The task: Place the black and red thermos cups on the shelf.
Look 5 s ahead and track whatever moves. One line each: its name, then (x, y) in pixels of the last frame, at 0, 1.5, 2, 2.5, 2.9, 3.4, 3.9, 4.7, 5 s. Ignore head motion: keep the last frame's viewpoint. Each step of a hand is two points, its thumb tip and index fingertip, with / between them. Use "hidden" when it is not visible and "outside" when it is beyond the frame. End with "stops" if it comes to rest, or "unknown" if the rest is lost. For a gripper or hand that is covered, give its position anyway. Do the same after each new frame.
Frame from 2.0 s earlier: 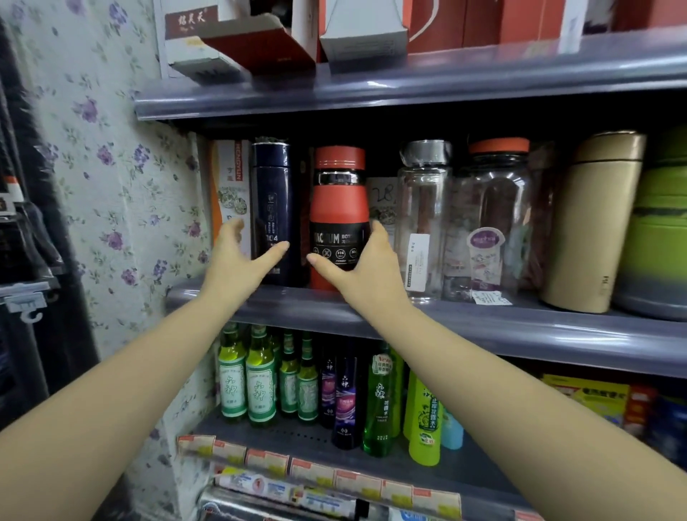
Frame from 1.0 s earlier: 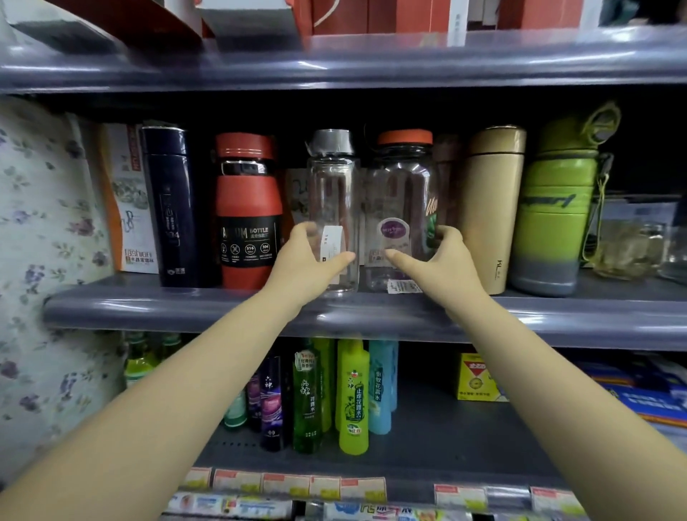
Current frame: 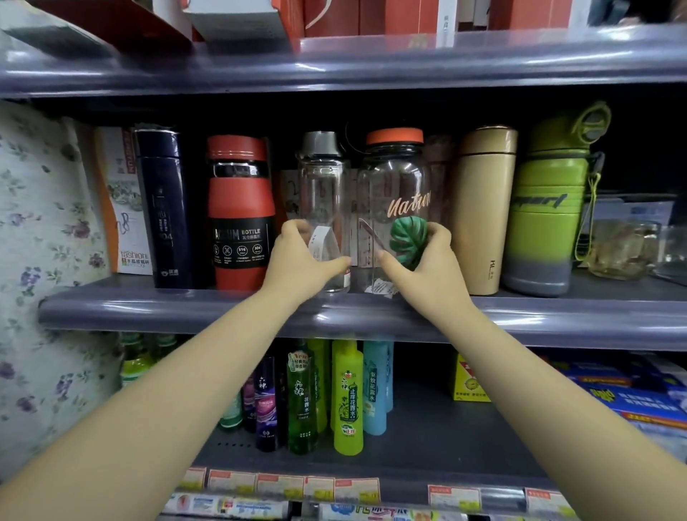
green sport bottle: (547, 206) (547, 206) (547, 206) (546, 203) (557, 203) (558, 204) (558, 205) (567, 204) (566, 204)
left hand: (352, 255)/(308, 220) (345, 261)/(303, 212) (486, 242)/(462, 179) (513, 249)/(439, 201) (495, 252)/(453, 200) (495, 252)/(455, 200) (495, 251)/(456, 198) (496, 258)/(449, 197) (487, 265)/(471, 217)
right hand: (376, 251)/(422, 222) (380, 250)/(435, 208) (538, 229)/(584, 200) (511, 232)/(577, 214) (535, 242)/(545, 223) (538, 241)/(547, 215) (547, 238)/(544, 221) (571, 229)/(617, 194) (572, 241)/(588, 211)

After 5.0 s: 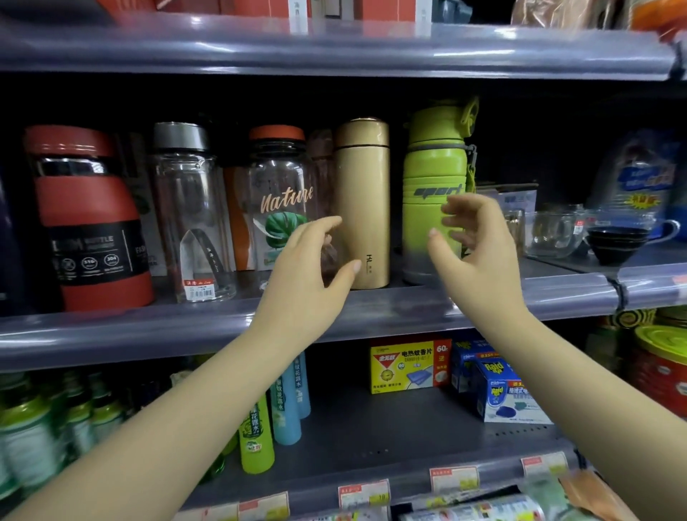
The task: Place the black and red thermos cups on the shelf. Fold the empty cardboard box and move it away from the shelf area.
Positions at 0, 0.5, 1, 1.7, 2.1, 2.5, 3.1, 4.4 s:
left hand: (359, 259)/(342, 210) (171, 375)/(167, 334) outside unknown
right hand: (432, 229)/(445, 200) (252, 382)/(248, 347) outside outside outside outside outside outside

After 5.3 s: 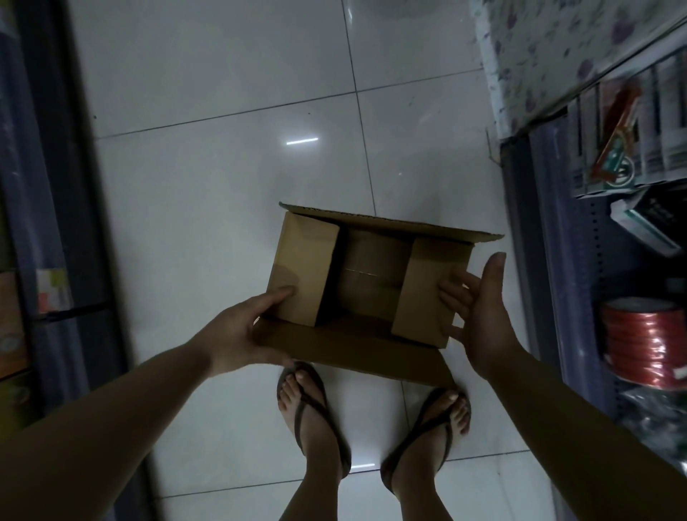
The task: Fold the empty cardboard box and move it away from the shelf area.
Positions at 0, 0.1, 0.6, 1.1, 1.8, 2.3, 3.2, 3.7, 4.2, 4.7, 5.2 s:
small brown cardboard box: (370, 292) (369, 292) (373, 282) (374, 283) (375, 280) (383, 309) hidden hidden hidden hidden hidden
left hand: (292, 362)/(296, 286) (297, 358)/(299, 289) (307, 316)/(293, 277) (312, 276)/(275, 255) (312, 261)/(282, 239) (308, 284)/(275, 264) unknown
right hand: (491, 257)/(447, 265) (482, 249)/(445, 263) (412, 276)/(500, 239) (408, 296)/(468, 259) (419, 285)/(459, 266) (445, 310)/(490, 283) unknown

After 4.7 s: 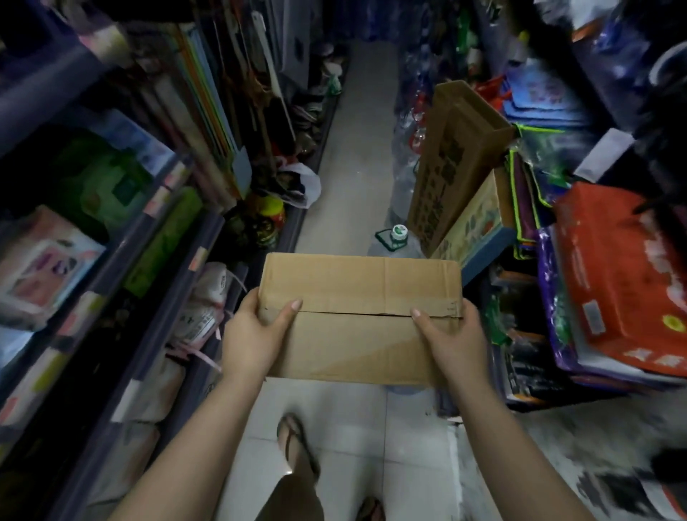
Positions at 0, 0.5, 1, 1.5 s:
small brown cardboard box: (360, 317) (327, 213) (335, 250) (334, 297)
left hand: (297, 298)/(275, 288) (287, 197)/(273, 194) (309, 239)/(298, 238) (313, 289)/(304, 286)
right hand: (416, 307)/(446, 294) (364, 208)/(386, 207) (358, 248)/(376, 246) (352, 297)/(367, 295)

